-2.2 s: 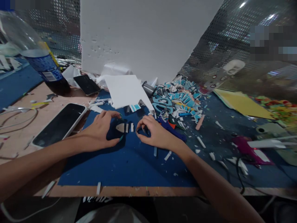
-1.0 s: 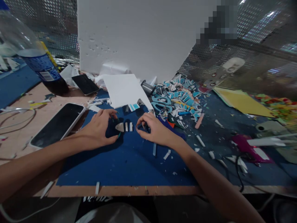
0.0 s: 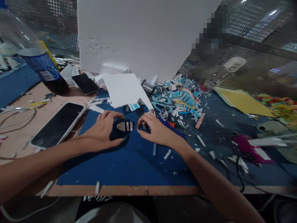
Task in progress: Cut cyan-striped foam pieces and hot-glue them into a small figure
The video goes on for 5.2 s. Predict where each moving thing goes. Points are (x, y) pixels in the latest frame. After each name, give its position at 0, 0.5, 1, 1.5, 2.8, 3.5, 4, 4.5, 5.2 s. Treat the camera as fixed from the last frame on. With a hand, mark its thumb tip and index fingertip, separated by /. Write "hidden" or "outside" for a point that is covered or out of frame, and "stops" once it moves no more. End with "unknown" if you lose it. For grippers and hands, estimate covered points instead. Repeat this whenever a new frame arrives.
left hand: (122, 136)/(122, 118) (124, 134)/(123, 119) (123, 133)/(123, 118) (123, 133)/(123, 117) (123, 133)/(123, 117) (122, 135)/(128, 126) stops
right hand: (139, 130)/(140, 128) (145, 127)/(145, 113) (127, 145)/(137, 116) (126, 144)/(137, 116) (128, 141)/(137, 115) (133, 140)/(137, 116) (132, 141)/(135, 117) stops

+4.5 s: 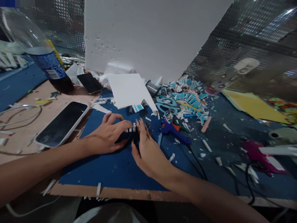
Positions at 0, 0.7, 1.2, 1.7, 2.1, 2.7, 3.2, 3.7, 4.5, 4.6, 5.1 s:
left hand: (125, 136)/(131, 127) (125, 136)/(131, 127) (121, 135)/(121, 120) (120, 136)/(119, 119) (120, 136)/(118, 120) (120, 136)/(118, 121) (120, 135)/(118, 121) (120, 135)/(119, 121) (120, 136)/(118, 122) (121, 134)/(117, 119) (124, 102)/(127, 95)
right hand: (134, 142)/(139, 120) (135, 142)/(138, 119) (139, 137)/(137, 115) (135, 138)/(136, 115) (133, 136)/(132, 116) unknown

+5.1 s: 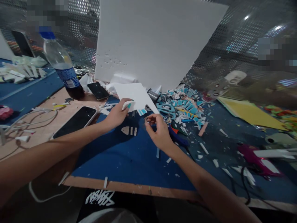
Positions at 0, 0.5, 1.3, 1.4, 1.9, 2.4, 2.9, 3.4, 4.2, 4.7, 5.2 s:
white foam sheet with cyan-striped tabs: (134, 97) (147, 90) (151, 106) (151, 102) (152, 96) (161, 94) (152, 93) (150, 94) (154, 91) (163, 92) (157, 93)
small cyan-faced foam strip: (144, 111) (153, 117) (152, 119) (152, 119) (151, 120) (153, 118) (152, 118) (149, 121) (149, 121) (152, 118) (147, 121)
left hand: (128, 107)/(130, 101) (133, 107)/(118, 87) (143, 114)/(139, 115) (144, 114)/(140, 115) (148, 116)/(143, 123) (136, 113)/(136, 113) (145, 121)/(146, 125) (147, 122)/(147, 129) (147, 122)/(151, 124) (137, 117)/(140, 110) (150, 125)/(141, 131)
right hand: (146, 123)/(147, 119) (149, 116)/(146, 121) (144, 118)/(143, 123) (144, 118)/(143, 123) (155, 112)/(146, 107) (159, 109)/(152, 106) (161, 105)/(149, 114) (158, 110)/(145, 111) (157, 110)/(148, 110) (159, 110)/(153, 112) (154, 114)/(148, 109)

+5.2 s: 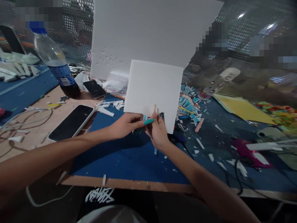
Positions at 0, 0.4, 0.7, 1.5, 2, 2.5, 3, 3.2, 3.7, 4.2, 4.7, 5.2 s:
white foam sheet with cyan-striped tabs: (154, 90) (153, 88) (149, 86) (136, 88) stops
small cyan-faced foam strip: (145, 118) (144, 119) (142, 117) (140, 114) (140, 115) (139, 116) (141, 114) (140, 116) (141, 116) (141, 115) (139, 107) (138, 109)
left hand: (147, 122)/(139, 128) (146, 124)/(138, 128) (144, 123)/(138, 127) (135, 119)/(133, 122) (135, 119)/(132, 122) (135, 118)/(130, 122) (137, 116)/(133, 120) (136, 117)/(131, 121) (136, 117)/(131, 121) (137, 116)/(135, 120) (139, 107)/(134, 116) (137, 108)/(133, 116)
right hand: (152, 111)/(146, 107) (155, 108)/(149, 112) (154, 88)/(149, 105) (143, 111)/(141, 120) (141, 114)/(142, 121) (142, 114)/(142, 121) (141, 114)/(141, 120) (143, 111)/(144, 120) (142, 113)/(145, 121) (141, 115)/(143, 123) (148, 107)/(150, 114) (144, 114)/(140, 106)

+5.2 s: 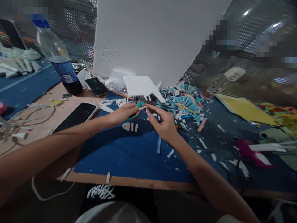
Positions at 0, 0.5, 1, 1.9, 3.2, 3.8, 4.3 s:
left hand: (141, 106)/(137, 115) (143, 108)/(137, 117) (142, 109)/(138, 115) (127, 138)/(129, 139) (125, 131)/(124, 132) stops
right hand: (149, 113)/(144, 105) (147, 114)/(142, 110) (148, 115)/(145, 111) (147, 123)/(145, 130) (141, 133)/(141, 122) stops

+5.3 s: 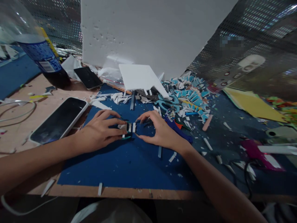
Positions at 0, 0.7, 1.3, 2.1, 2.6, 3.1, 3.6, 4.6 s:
blue hot glue gun: (175, 128) (175, 128) (175, 128) (166, 125) (183, 118) (170, 117) (171, 114) (169, 111)
small cyan-faced foam strip: (124, 136) (123, 135) (119, 121) (121, 116) (122, 110) (116, 110) (118, 109) hidden
left hand: (120, 134)/(126, 133) (120, 134)/(126, 134) (121, 126)/(117, 126) (125, 119)/(120, 121) (127, 113)/(123, 112) (123, 111)/(121, 108) (124, 113)/(123, 104) (226, 174)/(225, 180)
right hand: (140, 135)/(139, 121) (141, 134)/(139, 122) (166, 117)/(168, 114) (171, 131)/(173, 121) (179, 125)/(184, 125) (163, 123)/(166, 131) (161, 120)/(160, 123) (157, 120)/(161, 123)

